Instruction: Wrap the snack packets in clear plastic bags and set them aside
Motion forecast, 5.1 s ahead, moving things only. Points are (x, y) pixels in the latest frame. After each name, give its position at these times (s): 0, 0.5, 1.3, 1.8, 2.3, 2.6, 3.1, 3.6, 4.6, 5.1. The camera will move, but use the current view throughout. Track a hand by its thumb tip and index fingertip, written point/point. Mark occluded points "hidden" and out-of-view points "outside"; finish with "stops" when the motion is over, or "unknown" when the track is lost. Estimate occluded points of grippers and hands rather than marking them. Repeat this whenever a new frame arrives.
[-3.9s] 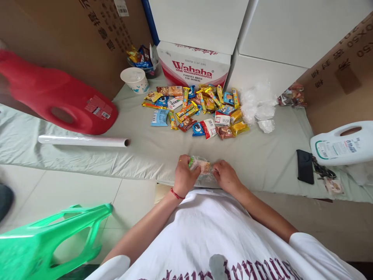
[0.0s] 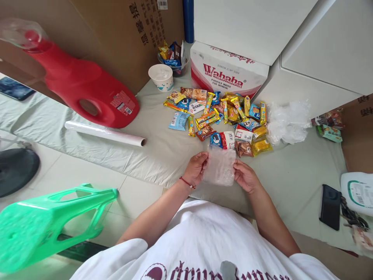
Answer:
clear plastic wrap sheet: (220, 166) (209, 161) (205, 165) (215, 169) (220, 172) (232, 171) (231, 182) (216, 170) (214, 166) (211, 167)
left hand: (211, 152)/(208, 158) (196, 150)/(196, 156) (196, 154)/(196, 159) (199, 154)/(196, 158) (196, 152)/(192, 157) (196, 155)/(195, 155) (211, 172)/(208, 166) (198, 163)/(197, 167) (196, 157)/(193, 154) (195, 157)/(193, 152)

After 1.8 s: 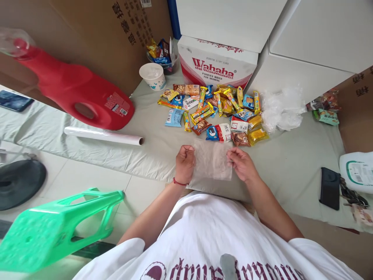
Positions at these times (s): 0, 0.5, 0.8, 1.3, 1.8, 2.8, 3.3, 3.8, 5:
clear plastic wrap sheet: (212, 160) (217, 162) (229, 161) (227, 171) (213, 161) (211, 158) (208, 160) (208, 159) (217, 169)
left hand: (195, 147)/(193, 151) (192, 145)/(190, 151) (192, 148)/(191, 149) (208, 163)/(205, 158) (195, 156)/(194, 160) (193, 150)/(190, 148) (192, 151)/(191, 147) (191, 151)/(190, 146) (203, 162)/(210, 160)
right hand: (228, 153)/(230, 154) (239, 160)/(240, 156) (207, 163)/(205, 165) (205, 163)/(208, 165) (216, 166)/(219, 167) (216, 150)/(215, 139) (209, 155)/(204, 153) (218, 165)/(213, 164) (194, 184)/(192, 183)

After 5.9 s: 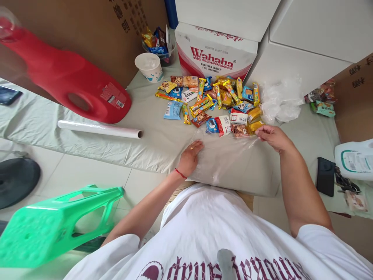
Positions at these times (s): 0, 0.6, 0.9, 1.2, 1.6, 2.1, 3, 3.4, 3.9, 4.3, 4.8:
clear plastic wrap sheet: (224, 159) (214, 156) (217, 160) (209, 156) (205, 154) (197, 154) stops
pair of yellow snack bars: (201, 106) (201, 106) (201, 106) (201, 106) (201, 106) (201, 101) (199, 155) stops
yellow snack bar: (219, 96) (219, 96) (219, 96) (219, 96) (219, 96) (219, 96) (219, 96) (224, 94) (196, 149) (202, 150) (202, 150)
yellow snack bar: (186, 114) (186, 114) (186, 114) (186, 114) (186, 114) (186, 114) (186, 114) (186, 114) (186, 114) (186, 115) (197, 121)
left hand: (195, 154)/(205, 147) (197, 153)/(200, 142) (198, 157)/(202, 148) (190, 152)/(190, 144) (189, 151)/(191, 139) (191, 154)/(190, 140) (183, 156)/(186, 143) stops
right hand: (255, 131)/(257, 134) (224, 188)/(215, 175) (234, 173)/(226, 171) (204, 154)/(199, 144) (211, 142)/(206, 140) (208, 108)/(206, 97) (208, 112)/(212, 107) (214, 96)/(218, 95) (197, 159)/(195, 146) (186, 111)/(193, 112) (199, 129)/(196, 118)

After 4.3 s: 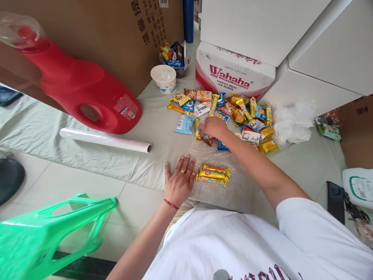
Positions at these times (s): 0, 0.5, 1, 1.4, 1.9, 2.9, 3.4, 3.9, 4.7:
clear plastic wrap sheet: (219, 180) (219, 180) (219, 180) (219, 180) (218, 185) (217, 167) (215, 162) (205, 168) (217, 174)
pair of yellow snack bars: (213, 177) (213, 177) (213, 177) (213, 177) (213, 177) (215, 172) (221, 173) (212, 175) (214, 168)
yellow snack bar: (214, 169) (214, 169) (214, 169) (214, 169) (214, 169) (216, 168) (223, 170) (220, 168) (216, 165)
yellow snack bar: (198, 129) (215, 141) (204, 180) (209, 189) (210, 192) (218, 178) (222, 179) (215, 177) (206, 174)
left hand: (193, 173)/(196, 159) (193, 173)/(196, 159) (188, 175)/(189, 161) (181, 197)/(191, 189) (182, 194)/(186, 195) (204, 189)/(212, 181) (214, 176)/(217, 170) (212, 177)/(213, 174) (199, 173)/(199, 173)
right hand: (200, 127)/(206, 127) (218, 150)/(214, 138) (214, 188)/(207, 177) (218, 199)/(215, 184) (235, 201)/(229, 202) (230, 169)/(233, 175) (215, 148)/(216, 147) (214, 171)/(213, 171) (208, 184)/(202, 182)

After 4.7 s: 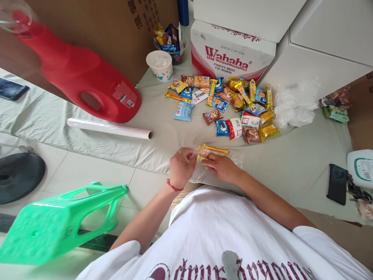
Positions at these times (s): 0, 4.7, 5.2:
clear plastic wrap sheet: (214, 154) (330, 107) (330, 107)
pair of yellow snack bars: (213, 152) (330, 107) (330, 107)
clear plastic bowl: (171, 46) (265, 118) (297, 143)
bunch of assorted snack packets: (168, 38) (219, 102) (218, 107)
left hand: (198, 156)/(198, 157) (241, 102)/(241, 108) (167, 72)/(166, 73)
right hand: (207, 167)/(202, 166) (278, 134)/(267, 133) (293, 161)/(288, 161)

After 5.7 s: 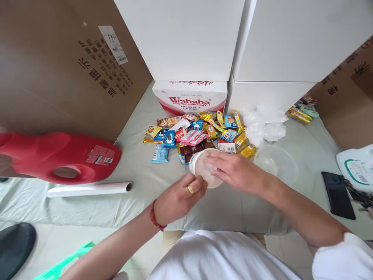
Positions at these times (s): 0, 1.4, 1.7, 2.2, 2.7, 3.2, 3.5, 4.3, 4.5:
clear plastic bowl: (276, 165) (276, 165) (276, 163) (329, 85) (318, 96) stops
white paper cup: (207, 167) (283, 169) (283, 165) (324, 87) (313, 96) stops
folded clear plastic wrap: (255, 135) (255, 135) (255, 135) (255, 135) (255, 135) (253, 146) (200, 188) (209, 183) (211, 183)
left hand: (196, 187)/(209, 184) (271, 178)/(279, 180) (242, 175)/(250, 171) (191, 194)/(192, 189) (186, 197)/(192, 197) (185, 195)/(191, 193) (187, 184)/(197, 182) (196, 178)/(194, 183) (196, 180)/(196, 186)
right hand: (222, 175)/(213, 171) (296, 198)/(304, 171) (290, 181)/(280, 176) (322, 92)/(332, 80) (280, 141)/(281, 139) (248, 150)/(251, 149) (203, 185)/(204, 185) (226, 189)/(220, 188) (222, 190)/(226, 169)

